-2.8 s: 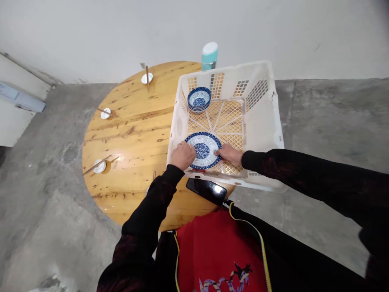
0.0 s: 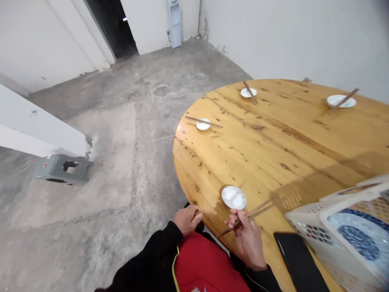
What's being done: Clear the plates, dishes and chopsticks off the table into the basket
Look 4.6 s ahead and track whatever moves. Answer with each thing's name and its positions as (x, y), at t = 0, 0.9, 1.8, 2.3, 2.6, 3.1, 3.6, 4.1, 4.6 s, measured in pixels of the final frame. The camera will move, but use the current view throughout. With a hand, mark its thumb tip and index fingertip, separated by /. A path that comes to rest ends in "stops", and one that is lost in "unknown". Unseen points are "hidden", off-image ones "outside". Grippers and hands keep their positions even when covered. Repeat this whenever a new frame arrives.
wooden chopsticks: (246, 217) (186, 148) (196, 115) (196, 106) (191, 87) (195, 65) (228, 57) (225, 57) (229, 59)
wooden chopsticks: (249, 90) (249, 90) (249, 90) (249, 90) (249, 90) (249, 90) (249, 90) (257, 87) (251, 92)
left hand: (201, 215)/(199, 217) (133, 170)/(135, 171) (146, 123)/(148, 127) (161, 104)/(162, 108) (167, 87)/(168, 92) (199, 63)/(197, 72) (219, 66)/(220, 70) (247, 70)/(254, 70) (246, 73)/(242, 77)
right hand: (238, 210)/(233, 211) (176, 145)/(177, 146) (191, 110)/(189, 116) (192, 101)/(192, 109) (187, 79)/(189, 88) (192, 63)/(188, 72) (224, 50)/(218, 60) (227, 67)/(222, 70) (233, 68)/(228, 70)

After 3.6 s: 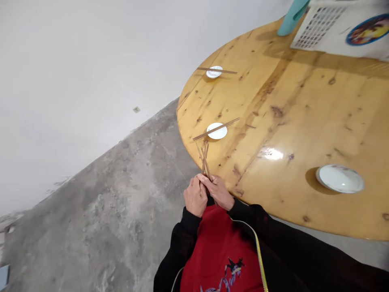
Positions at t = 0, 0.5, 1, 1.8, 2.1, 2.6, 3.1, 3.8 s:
wooden chopsticks: (206, 166) (225, 173) (216, 166) (185, 130) (182, 120) (195, 102) (210, 95) (207, 84)
wooden chopsticks: (216, 71) (216, 71) (216, 71) (216, 71) (216, 71) (216, 71) (218, 68) (216, 88)
left hand: (201, 182)/(203, 179) (193, 140)/(190, 134) (196, 142)/(197, 146) (165, 141)/(175, 147) (166, 127)/(168, 133) (176, 98)/(183, 104) (195, 68)/(198, 62) (196, 84)/(193, 87)
right hand: (196, 176)/(203, 184) (221, 165)/(217, 174) (215, 155)/(212, 163) (172, 124)/(175, 129) (166, 115)/(167, 122) (175, 88)/(173, 100) (202, 89)/(198, 99) (208, 76)/(203, 86)

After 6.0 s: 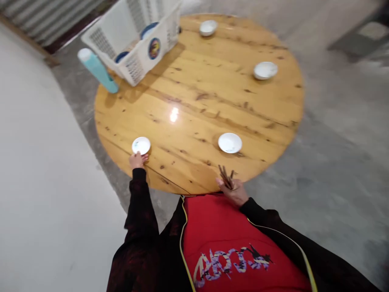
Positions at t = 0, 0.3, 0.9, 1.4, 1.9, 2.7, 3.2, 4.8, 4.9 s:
wooden chopsticks: (227, 178) (236, 180) (322, 168) (380, 169) (384, 154) outside outside outside outside
small white dish: (141, 146) (152, 141) (225, 142) (223, 142) (220, 143) (267, 70) hidden (246, 46) (239, 35)
left hand: (142, 148)/(144, 149) (153, 142)/(154, 144) (224, 143)/(224, 148) (225, 143)/(226, 150) (223, 144)/(224, 146) (282, 71)/(279, 72) unknown
right hand: (218, 182)/(226, 192) (226, 182)/(234, 193) (303, 167)/(304, 180) (354, 166)/(347, 182) (349, 153)/(343, 170) outside outside outside outside

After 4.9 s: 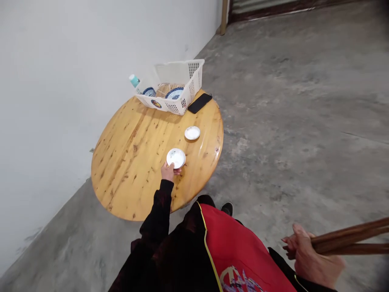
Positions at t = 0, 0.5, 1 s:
wooden chopsticks: (343, 242) (319, 163) (287, 115)
small white dish: (176, 158) (186, 135) (191, 135)
left hand: (173, 163)/(173, 160) (184, 139)/(183, 137) (188, 140)/(186, 139)
right hand: (291, 224)/(294, 241) (282, 169)/(291, 184) (262, 128)/(274, 139)

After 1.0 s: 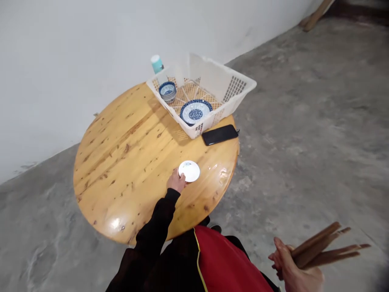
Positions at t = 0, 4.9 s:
wooden chopsticks: (319, 250) (215, 98)
small white dish: (189, 170) (187, 82)
left hand: (182, 175)/(182, 171) (213, 99)/(211, 101)
right hand: (272, 236)/(278, 259) (219, 103)/(219, 107)

